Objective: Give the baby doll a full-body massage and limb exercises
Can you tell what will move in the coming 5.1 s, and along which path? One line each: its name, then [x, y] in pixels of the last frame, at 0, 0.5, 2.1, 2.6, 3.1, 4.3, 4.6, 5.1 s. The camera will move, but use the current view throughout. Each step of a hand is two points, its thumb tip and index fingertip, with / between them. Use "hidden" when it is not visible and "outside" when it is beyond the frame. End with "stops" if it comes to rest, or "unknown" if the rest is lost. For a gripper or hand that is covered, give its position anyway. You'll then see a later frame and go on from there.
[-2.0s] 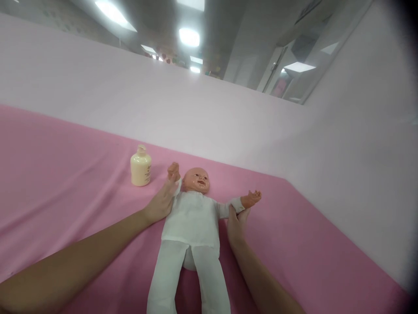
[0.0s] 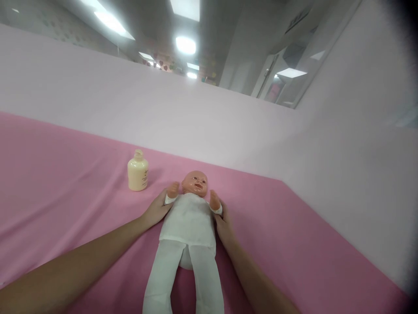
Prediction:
left hand: [177, 200]/[177, 190] [163, 188]/[160, 185] [176, 204]/[181, 196] [175, 200]/[175, 195] [169, 191]/[163, 183] [167, 192]/[166, 185] [177, 206]/[185, 193] [167, 190]/[164, 183]
right hand: [215, 212]/[216, 197] [223, 205]/[227, 197] [212, 215]/[210, 201] [216, 207]/[218, 199] [222, 205]/[220, 200] unknown

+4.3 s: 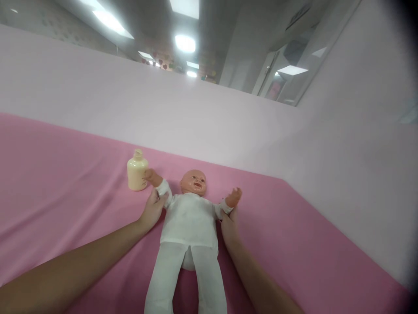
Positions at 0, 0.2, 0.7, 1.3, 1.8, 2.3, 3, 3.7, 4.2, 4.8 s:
left hand: [168, 192]/[167, 185] [178, 206]/[186, 193] [167, 190]/[165, 183] [173, 197]/[176, 188] [172, 195]/[170, 184] [164, 190]/[161, 182] [169, 192]/[167, 181] [176, 203]/[184, 189] [169, 192]/[167, 180] [175, 202]/[182, 188]

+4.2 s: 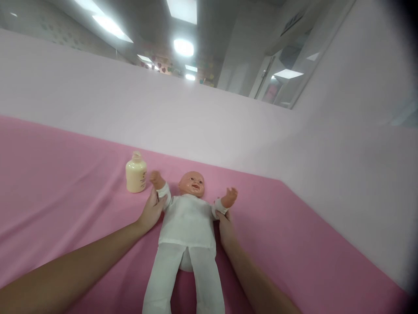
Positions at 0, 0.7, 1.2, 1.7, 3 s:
left hand: [167, 194]/[165, 182] [174, 204]/[180, 190] [168, 197]/[168, 183] [160, 192]/[158, 185] [171, 196]/[172, 186]
right hand: [216, 209]/[216, 201] [210, 215]/[208, 203] [217, 208]/[221, 197] [221, 208]/[221, 201] unknown

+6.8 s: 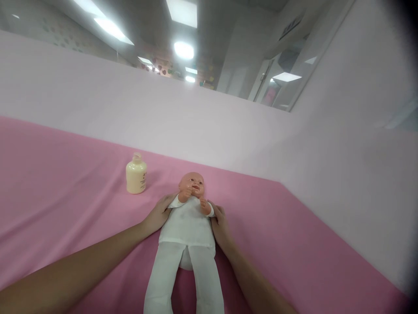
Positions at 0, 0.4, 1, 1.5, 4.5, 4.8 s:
left hand: [173, 205]/[182, 192] [170, 208]/[183, 196] [170, 208]/[184, 198] [170, 208]/[184, 197] [161, 192]/[156, 185] [171, 207]/[182, 194]

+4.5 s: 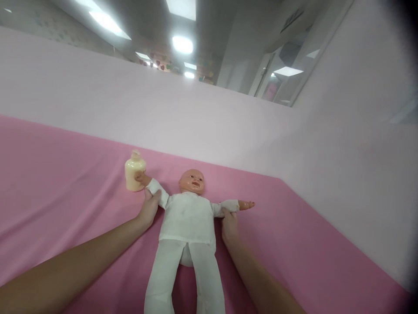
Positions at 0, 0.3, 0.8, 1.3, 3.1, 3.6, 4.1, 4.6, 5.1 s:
left hand: [161, 189]/[156, 182] [172, 204]/[183, 191] [167, 191]/[165, 187] [173, 198]/[175, 185] [175, 199]/[178, 185] unknown

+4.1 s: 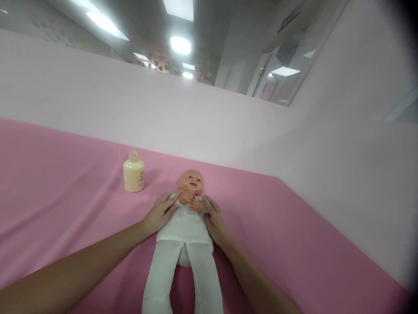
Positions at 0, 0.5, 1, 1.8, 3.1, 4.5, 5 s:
left hand: [178, 204]/[183, 192] [178, 205]/[184, 192] [178, 205]/[184, 192] [177, 206]/[183, 192] [177, 206]/[184, 193] [176, 206]/[183, 192] [156, 187]/[148, 175]
right hand: [208, 214]/[202, 195] [206, 213]/[202, 196] [206, 213]/[203, 196] [206, 211]/[201, 197] [206, 212]/[200, 198] [206, 211]/[201, 198] [228, 204]/[234, 196]

